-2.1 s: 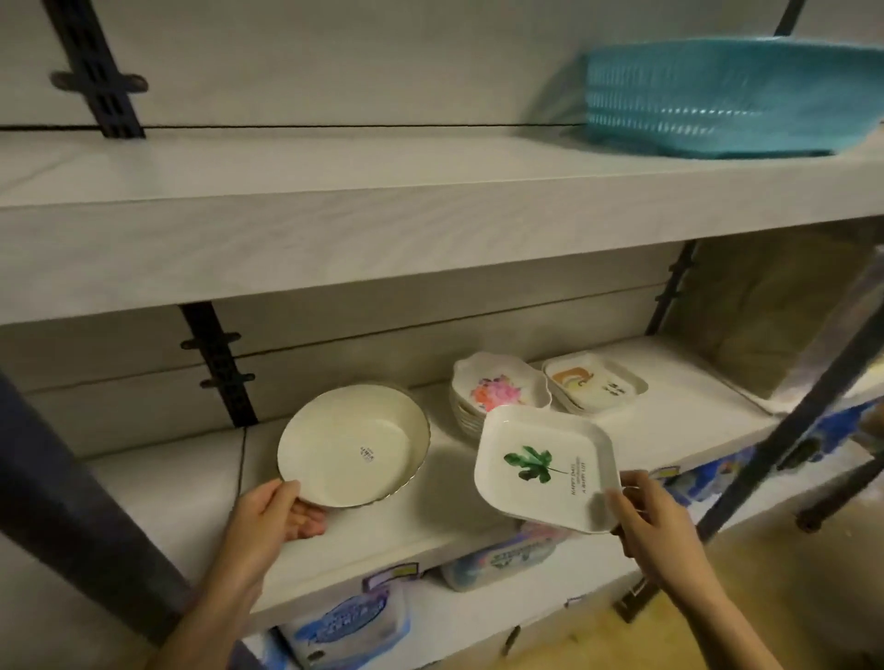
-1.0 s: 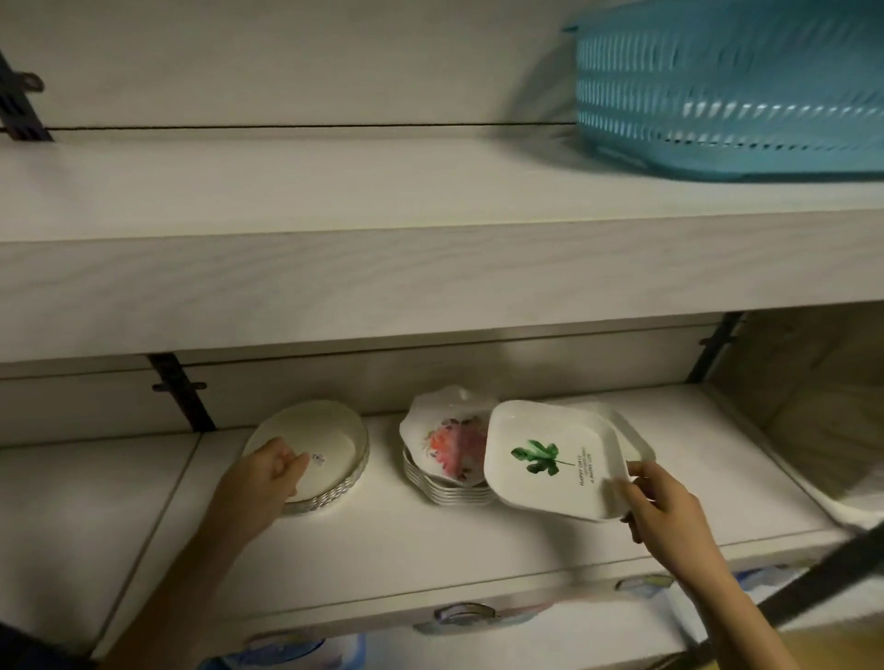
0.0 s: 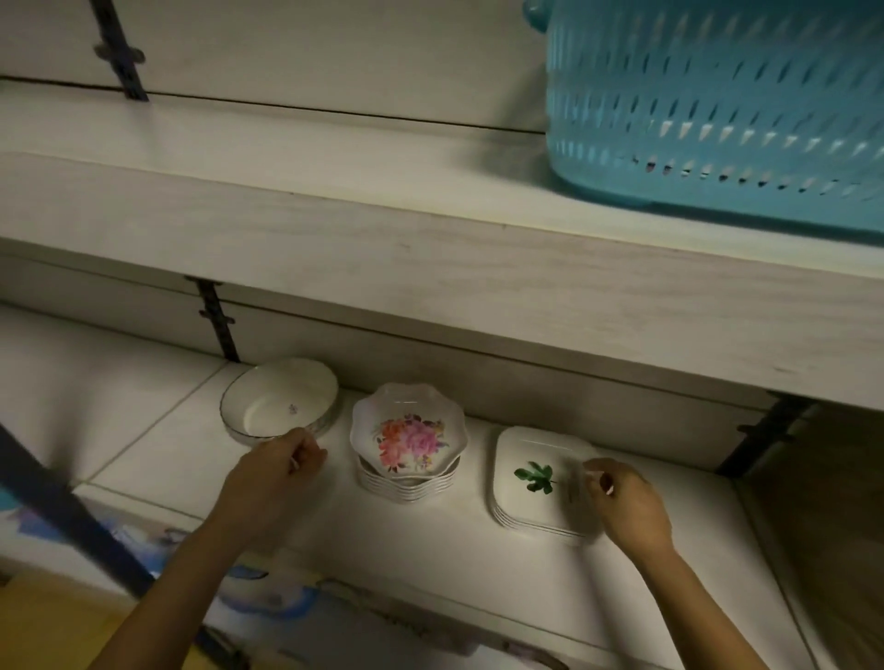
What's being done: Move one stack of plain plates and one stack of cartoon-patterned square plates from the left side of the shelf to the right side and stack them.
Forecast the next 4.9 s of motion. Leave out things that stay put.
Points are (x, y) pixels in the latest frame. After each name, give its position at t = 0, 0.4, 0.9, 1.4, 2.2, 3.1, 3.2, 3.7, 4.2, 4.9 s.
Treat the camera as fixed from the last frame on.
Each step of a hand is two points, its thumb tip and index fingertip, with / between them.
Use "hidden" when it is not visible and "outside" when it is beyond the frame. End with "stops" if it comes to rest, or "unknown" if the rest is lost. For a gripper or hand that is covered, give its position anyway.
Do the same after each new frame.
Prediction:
left hand: (317, 448)/(311, 459) (247, 465)/(238, 480) outside outside outside outside outside outside outside outside
right hand: (585, 471)/(581, 466) (449, 454)/(443, 455) (183, 468)/(178, 463) outside outside outside outside outside outside outside

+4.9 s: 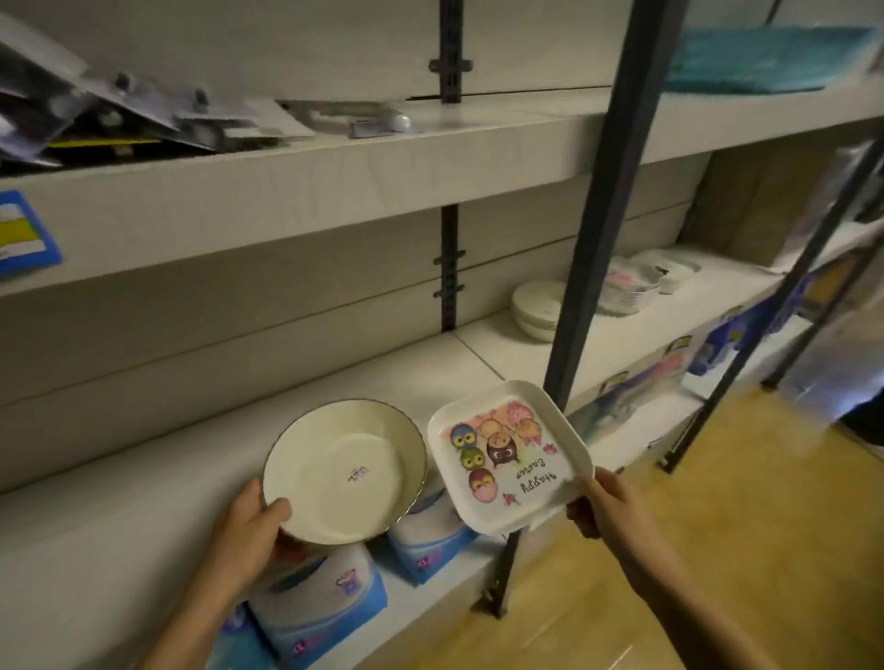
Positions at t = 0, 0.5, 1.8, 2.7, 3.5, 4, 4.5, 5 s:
plain cream round plate: (345, 471) (550, 457) (573, 318) (548, 303) stops
square plate with cartoon owls: (510, 456) (762, 448) (693, 267) (688, 256) (686, 248) (676, 256) stops
left hand: (284, 507)/(294, 481) (531, 475)/(528, 456) (584, 324)/(585, 321) (561, 291)/(546, 309) (671, 266)/(675, 273) (678, 262)/(679, 269) (633, 271)/(613, 271) (621, 288)/(599, 284)
right hand: (573, 474)/(554, 491) (834, 486)/(822, 498) (723, 278)/(730, 280) (715, 263)/(719, 270) (711, 252)/(702, 256) (701, 255)/(697, 248) (671, 255)/(660, 259) (646, 263)/(631, 251)

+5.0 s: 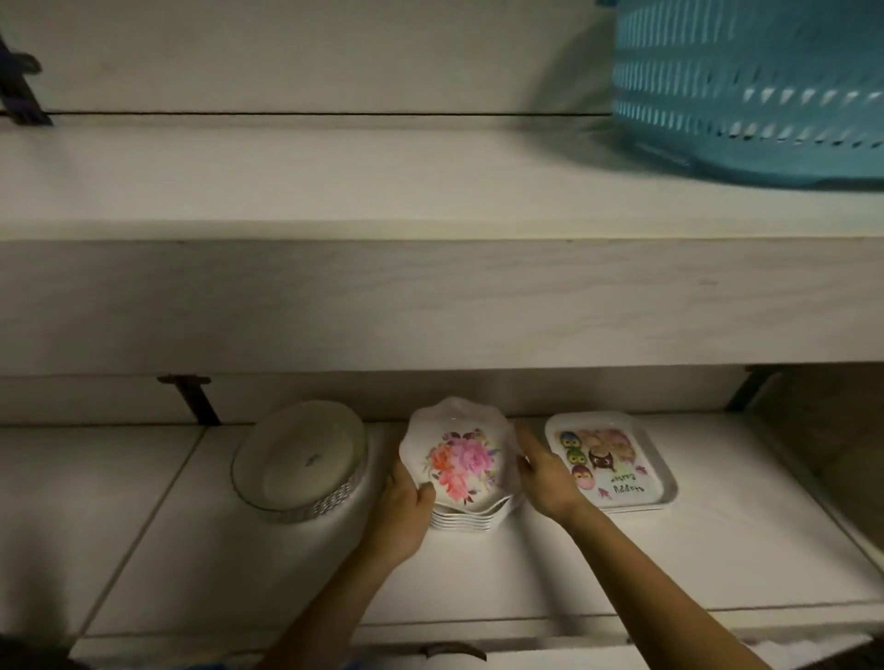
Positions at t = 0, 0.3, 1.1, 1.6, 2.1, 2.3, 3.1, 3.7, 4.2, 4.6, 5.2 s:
square plate with cartoon owls: (609, 460) (609, 460) (609, 460) (609, 460) (609, 460) (609, 460) (619, 461) (553, 475) (457, 503) (451, 533) (451, 534)
stack of scalloped floral plates: (460, 461) (465, 465) (503, 481) (690, 468) (759, 496) stops
left hand: (425, 484)/(408, 456) (426, 448)/(401, 433) (462, 485)/(471, 475) (682, 473)/(676, 479) (745, 508)/(741, 527) (742, 511)/(731, 525) (567, 465)/(550, 468) (504, 481)/(498, 487) (399, 513)/(399, 525) (394, 541)/(394, 557) (223, 490)/(235, 506)
right hand: (517, 454)/(518, 416) (513, 451)/(530, 431) (559, 500)/(548, 497) (772, 480)/(748, 481) (839, 508)/(834, 513) (832, 517)/(815, 518) (670, 443)/(665, 439) (599, 475)/(598, 463) (503, 512)/(515, 487) (506, 538)/(506, 509) (419, 479)/(427, 446)

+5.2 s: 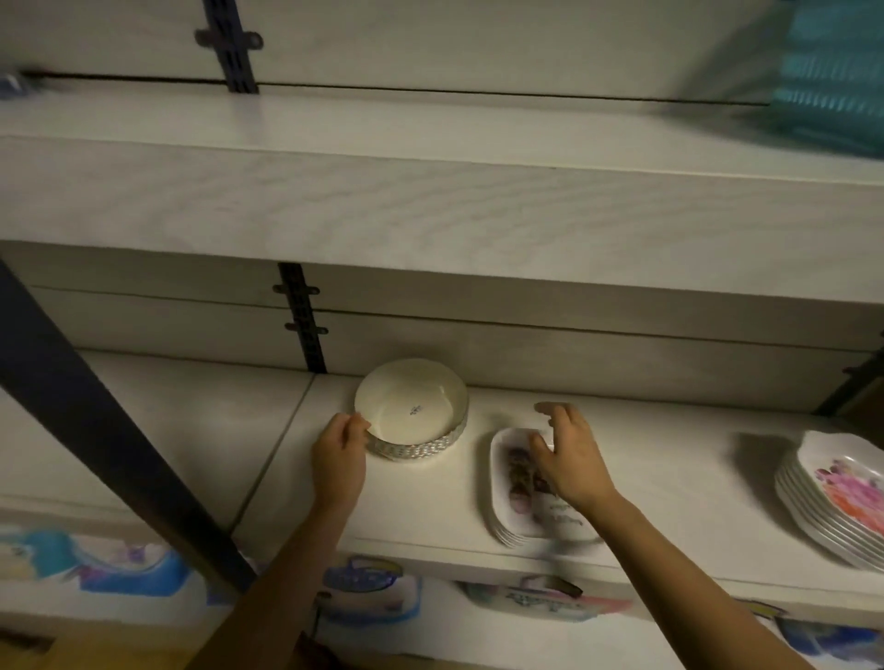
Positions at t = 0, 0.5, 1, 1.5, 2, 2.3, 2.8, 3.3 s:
plain cream round plate: (410, 403) (411, 403) (401, 434) (388, 456) (376, 455) stops
stack of scalloped floral plates: (841, 497) (841, 497) (841, 497) (841, 497) (841, 497) (841, 497) (841, 497) (794, 493)
left hand: (359, 419)/(373, 432) (364, 414)/(368, 388) (347, 453)/(357, 420) (331, 474)/(338, 439) (442, 439)/(437, 400) (602, 451)/(597, 422) (814, 475)/(769, 452) (792, 495)/(778, 472)
right hand: (531, 430)/(534, 404) (446, 422)/(464, 397) (442, 456)/(451, 419) (428, 479)/(445, 437) (571, 455)/(567, 429) (770, 470)/(746, 438) outside outside/(869, 499)

